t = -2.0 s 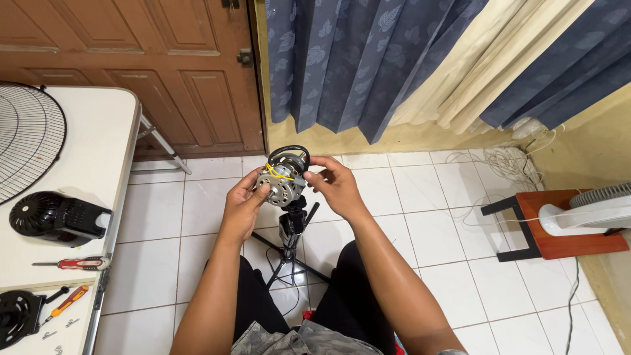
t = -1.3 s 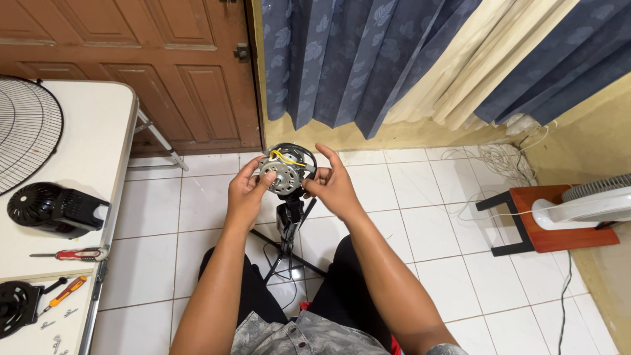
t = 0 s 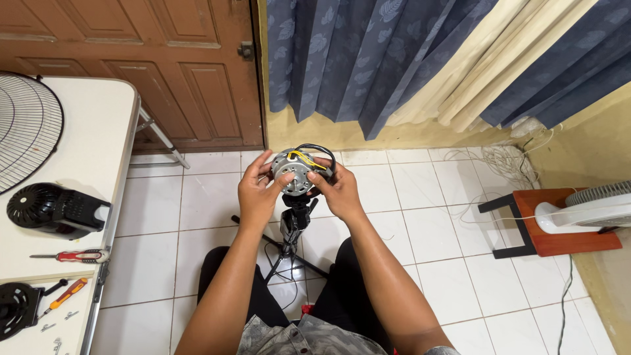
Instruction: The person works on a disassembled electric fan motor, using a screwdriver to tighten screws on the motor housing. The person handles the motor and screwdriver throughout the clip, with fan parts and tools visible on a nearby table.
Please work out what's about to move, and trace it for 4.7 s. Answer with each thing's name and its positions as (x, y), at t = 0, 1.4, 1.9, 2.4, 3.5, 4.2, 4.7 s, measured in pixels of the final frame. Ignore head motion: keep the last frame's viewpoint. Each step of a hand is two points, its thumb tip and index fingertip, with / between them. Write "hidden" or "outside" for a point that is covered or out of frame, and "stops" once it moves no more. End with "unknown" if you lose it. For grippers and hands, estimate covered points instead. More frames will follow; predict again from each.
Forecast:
silver fan motor with yellow wires: (294, 173) (285, 188) (287, 187) (289, 183) (299, 180) (291, 180) (290, 183)
left hand: (291, 176)/(271, 152) (278, 188)/(284, 165) (282, 188)/(285, 166) (293, 184)/(287, 163) (300, 186)/(289, 159) (289, 186)/(284, 158) (287, 189)/(283, 159)
right hand: (309, 172)/(311, 159) (303, 187)/(302, 178) (304, 186)/(302, 177) (308, 201)/(307, 169) (307, 181)/(306, 159) (308, 182)/(309, 177) (311, 179)/(315, 167)

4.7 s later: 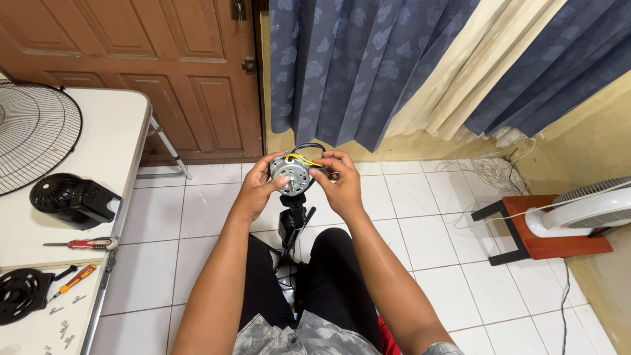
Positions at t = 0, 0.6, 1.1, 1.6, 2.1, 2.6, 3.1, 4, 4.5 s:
silver fan motor with yellow wires: (291, 176) (287, 179) (290, 182) (291, 182) (288, 178) (291, 175) (290, 162) (296, 158) (290, 151)
left hand: (288, 180)/(284, 155) (279, 181)/(282, 158) (278, 186)/(283, 162) (277, 185)/(284, 163) (281, 183)/(281, 158) (289, 178)/(282, 155) (286, 168)/(276, 142) (289, 169)/(277, 142) (261, 193)/(249, 177)
right hand: (310, 171)/(313, 160) (317, 166)/(317, 156) (321, 157)/(317, 149) (322, 156)/(318, 151) (321, 171)/(319, 161) (319, 179)/(321, 166) (307, 174)/(319, 152) (309, 164)/(318, 150) (329, 192)/(334, 179)

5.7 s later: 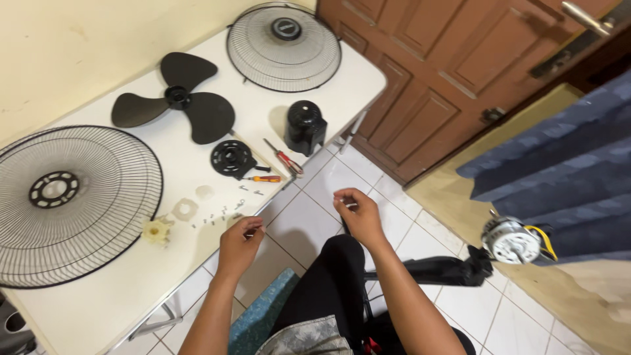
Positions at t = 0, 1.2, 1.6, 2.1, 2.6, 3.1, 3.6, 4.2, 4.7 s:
red and white handled screwdriver: (284, 159) (279, 156) (286, 167) (298, 187) (364, 226) (463, 302) (503, 329) (495, 323) (480, 322)
small silver screw: hidden (249, 192) (253, 193) (259, 193) (338, 205) (457, 249) (492, 270) (484, 266) (486, 268)
left hand: (263, 229)/(261, 220) (250, 196)/(248, 189) (249, 196)/(248, 197) (259, 194)/(257, 188) (339, 210)/(341, 204) (455, 249)/(458, 246) (492, 269)/(494, 267) (482, 263)/(482, 260) (485, 271)/(486, 265)
right hand: (335, 201)/(335, 195) (284, 161)/(286, 155) (289, 173)/(288, 168) (287, 195)/(290, 198) (354, 233)/(353, 225) (461, 310)/(464, 299) (501, 339)/(507, 326) (492, 330)/(500, 317) (479, 330)/(477, 315)

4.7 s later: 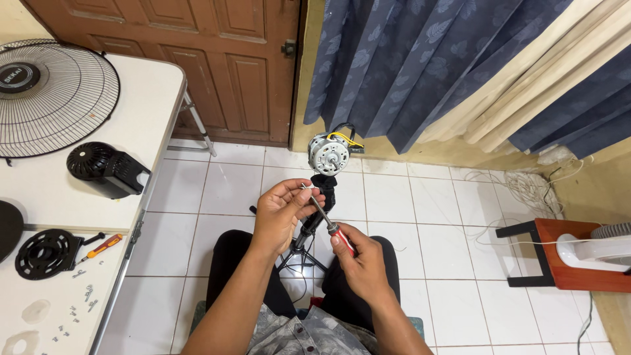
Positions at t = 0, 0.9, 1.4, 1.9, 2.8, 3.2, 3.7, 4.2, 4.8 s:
red and white handled screwdriver: (334, 231) (288, 225) (232, 235) (193, 250) (197, 244) (196, 246) (170, 256) (144, 264) (145, 260)
small silver screw: (309, 187) (274, 191) (210, 201) (167, 219) (171, 212) (169, 214) (139, 230) (106, 241) (107, 236)
left hand: (307, 191)/(309, 184) (268, 209)/(278, 194) (186, 232)/(187, 223) (108, 265)/(96, 267) (106, 260)/(105, 264) (112, 261)/(106, 267) (119, 261)/(114, 268) (118, 266)/(117, 271) (120, 274)/(124, 274)
right hand: (333, 238)/(331, 226) (289, 234)/(280, 229) (233, 242)/(225, 238) (193, 257)/(186, 253) (196, 252)/(189, 248) (196, 253)/(189, 250) (173, 265)/(167, 262) (146, 272)/(141, 270) (146, 268)/(142, 266)

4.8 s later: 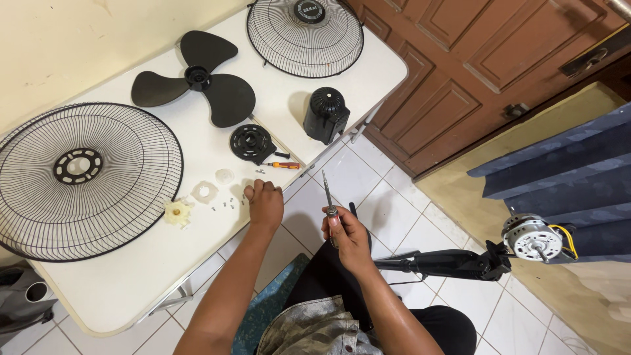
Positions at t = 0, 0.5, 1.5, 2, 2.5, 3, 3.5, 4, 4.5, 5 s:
silver fan motor with yellow wires: (532, 239) (532, 239) (532, 239) (532, 239) (522, 257) (524, 257) stops
red and white handled screwdriver: (332, 211) (337, 211) (492, 269) (530, 318) (535, 320) (553, 313) (572, 310) (579, 304) (582, 299) (592, 298)
small silver screw: (323, 174) (329, 173) (509, 227) (545, 269) (539, 268) (548, 254) (560, 253) (559, 252) (558, 251) (565, 250)
small silver screw: hidden (277, 193) (477, 232) (507, 220) (521, 226) hidden hidden hidden hidden hidden
left hand: (276, 196)/(277, 197) (271, 194)/(276, 195) (474, 231)/(478, 228) (508, 221)/(503, 221) (519, 225)/(517, 225) (515, 225)/(517, 229) (516, 228)/(515, 232) (517, 230)/(516, 234) (516, 230)/(515, 232) (519, 233)/(519, 236)
right hand: (332, 218)/(323, 212) (337, 219)/(327, 212) (490, 279)/(481, 263) (528, 324)/(521, 310) (528, 327)/(531, 311) (548, 322)/(556, 306) (572, 322)/(576, 303) (582, 317)/(579, 301) (587, 312)/(585, 296) (591, 304)/(592, 295)

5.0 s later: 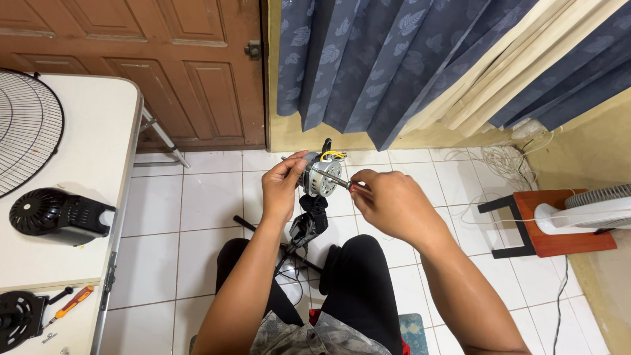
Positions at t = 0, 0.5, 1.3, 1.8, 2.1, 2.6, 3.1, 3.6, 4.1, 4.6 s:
left hand: (302, 162)/(307, 161) (302, 162)/(307, 161) (306, 161)/(306, 158) (308, 159)/(306, 157) (308, 159)/(308, 160) (306, 163)/(309, 159) (333, 178)/(312, 153) (331, 179)/(310, 155) stops
right hand: (354, 194)/(354, 183) (370, 198)/(359, 182) (363, 196)/(362, 182) (362, 194)/(362, 179) (362, 194)/(362, 180) (370, 192)/(361, 175) (376, 181)/(379, 179) (379, 188)/(388, 179) (380, 185)/(380, 184) (377, 190)/(379, 189)

